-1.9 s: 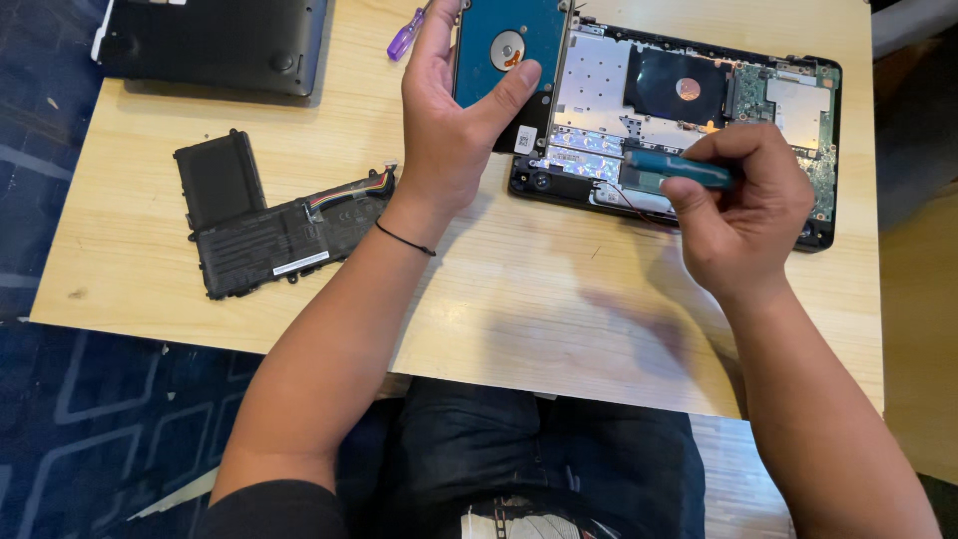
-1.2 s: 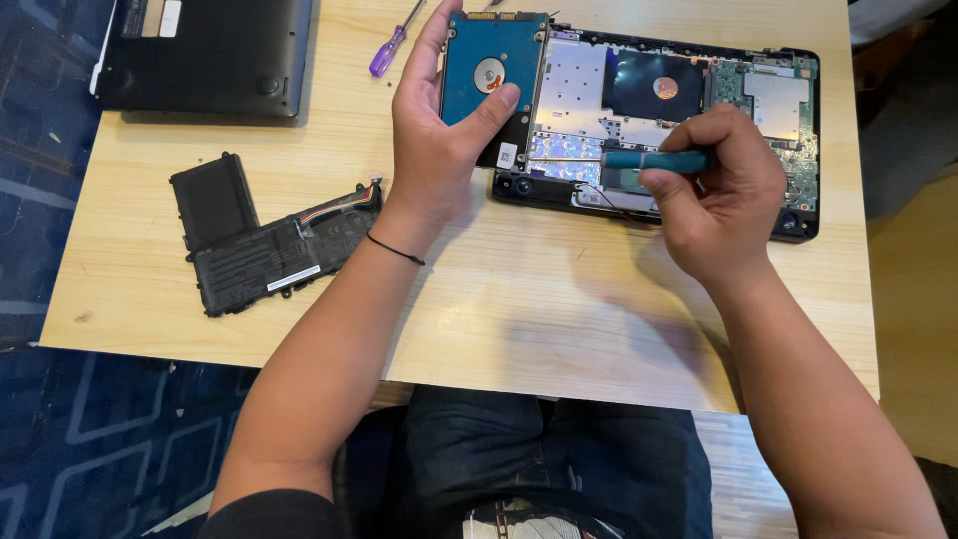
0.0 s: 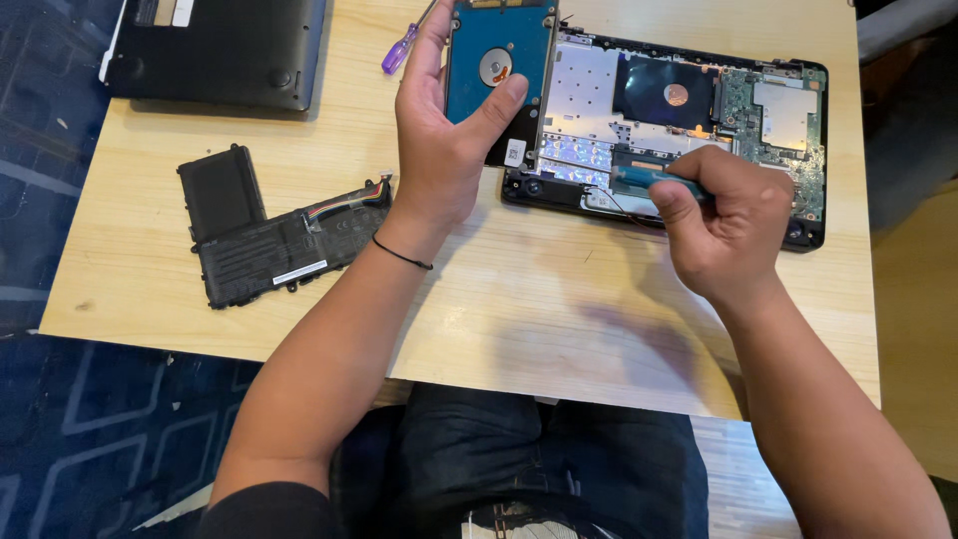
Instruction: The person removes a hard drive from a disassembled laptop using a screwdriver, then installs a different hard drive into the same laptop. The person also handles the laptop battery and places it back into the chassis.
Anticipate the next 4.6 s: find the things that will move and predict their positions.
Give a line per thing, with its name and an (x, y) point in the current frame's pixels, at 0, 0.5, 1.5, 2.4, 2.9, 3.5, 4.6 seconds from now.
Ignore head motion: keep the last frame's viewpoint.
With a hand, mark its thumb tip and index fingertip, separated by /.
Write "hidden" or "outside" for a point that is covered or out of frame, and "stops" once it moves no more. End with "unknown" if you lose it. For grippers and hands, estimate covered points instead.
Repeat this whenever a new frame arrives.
2.5-inch hard drive: (498, 79) (501, 85) (424, 51) (543, 68) (617, 160) (606, 175) (615, 154)
teal screwdriver with red cap: (636, 175) (639, 173) (773, 66) (806, 65) (781, 82) (775, 81) (757, 91)
open laptop chassis: (668, 139) (668, 139) (668, 139) (660, 148) (647, 185) (640, 187) (631, 190)
left hand: (520, 83)/outside (527, 87)/(459, 2) (415, 63)/outside (519, 101)/(531, 67) (585, 156)/(617, 163) (601, 227)/(616, 151) (604, 210)/(640, 143)
right hand: (662, 181)/(668, 194) (664, 184)/(688, 168) (802, 71)/(793, 72) (814, 81)/(814, 60) (795, 100)/(792, 74) (791, 96)/(788, 76) (771, 102)/(767, 83)

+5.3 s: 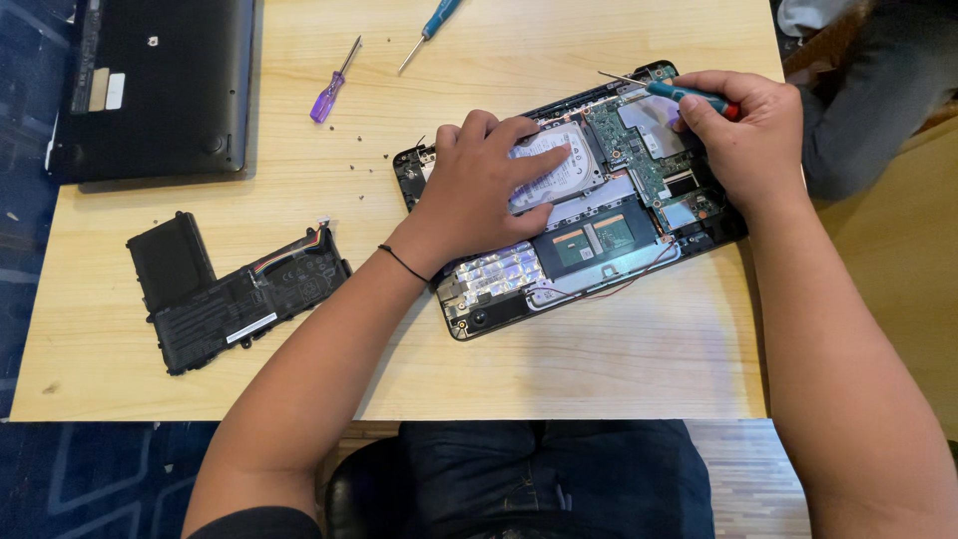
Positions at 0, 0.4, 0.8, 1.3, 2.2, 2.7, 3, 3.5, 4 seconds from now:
2.5-inch hard drive: (545, 168) (545, 164) (536, 160) (539, 159) (536, 155) stops
left hand: (544, 209)/(563, 158) (544, 208)/(564, 159) (541, 202)/(555, 150) (541, 200)/(559, 156) (538, 193)/(555, 151) (532, 188)/(555, 149) (539, 187)/(559, 153) (544, 185)/(563, 150) (498, 202)/(509, 152)
right hand: (687, 99)/(677, 81) (684, 101)/(674, 83) (684, 99)/(675, 82) (679, 100)/(669, 84) (676, 101)/(665, 84) (669, 105)/(664, 85) (668, 104)/(664, 84) (669, 103)/(663, 82) (677, 100)/(667, 82)

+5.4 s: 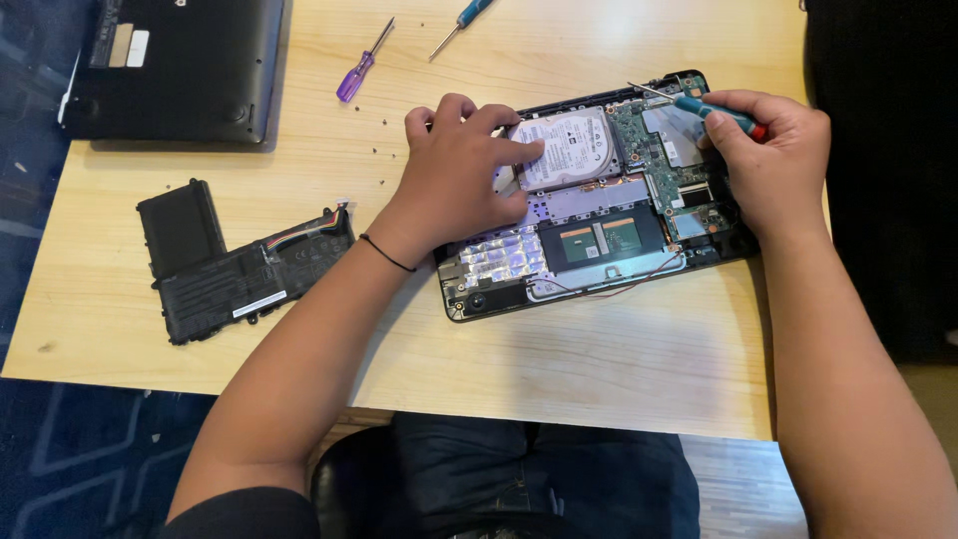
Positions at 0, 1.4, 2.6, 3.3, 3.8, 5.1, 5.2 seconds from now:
teal screwdriver with red cap: (693, 105) (707, 112) (719, 113) (728, 111) (724, 113) stops
black L-shaped laptop battery: (228, 275) (228, 275) (257, 308) (474, 265) (528, 232) (528, 223) (526, 222)
left hand: (521, 198)/(538, 164) (772, 322)/(766, 325) (349, 332)/(347, 287) (568, 314)/(605, 258) (615, 272)/(632, 230) (567, 266)/(614, 242) (565, 265)/(613, 243)
right hand: (711, 116)/(704, 98) (723, 119)/(716, 103) (734, 120)/(730, 110) stops

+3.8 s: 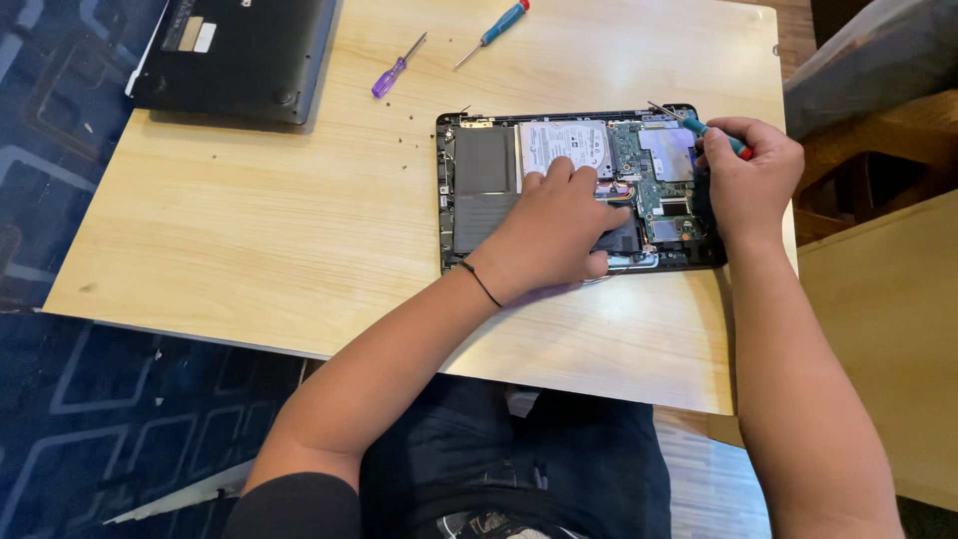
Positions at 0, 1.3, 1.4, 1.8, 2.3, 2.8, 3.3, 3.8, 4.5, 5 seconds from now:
teal screwdriver with red cap: (698, 129) (696, 128) (694, 127) (693, 129) (643, 143) (637, 197) (568, 300) (607, 262) (623, 260) (619, 278)
left hand: (599, 259)/(615, 222) (556, 250)/(598, 231) (554, 250)/(598, 232) (545, 228)/(582, 201) (516, 250)/(546, 218) (518, 246)/(546, 217) (522, 247)/(547, 217) (521, 250)/(538, 238) (542, 248)/(553, 246) (542, 247)/(544, 251)
right hand: (711, 135)/(704, 127) (710, 136)/(705, 126) (709, 136)/(705, 126) (707, 135)/(701, 126) (661, 149)/(658, 133) (625, 213)/(620, 196) (574, 280)/(561, 281) (587, 249)/(594, 253) (606, 240)/(602, 242) (603, 248)/(611, 252)

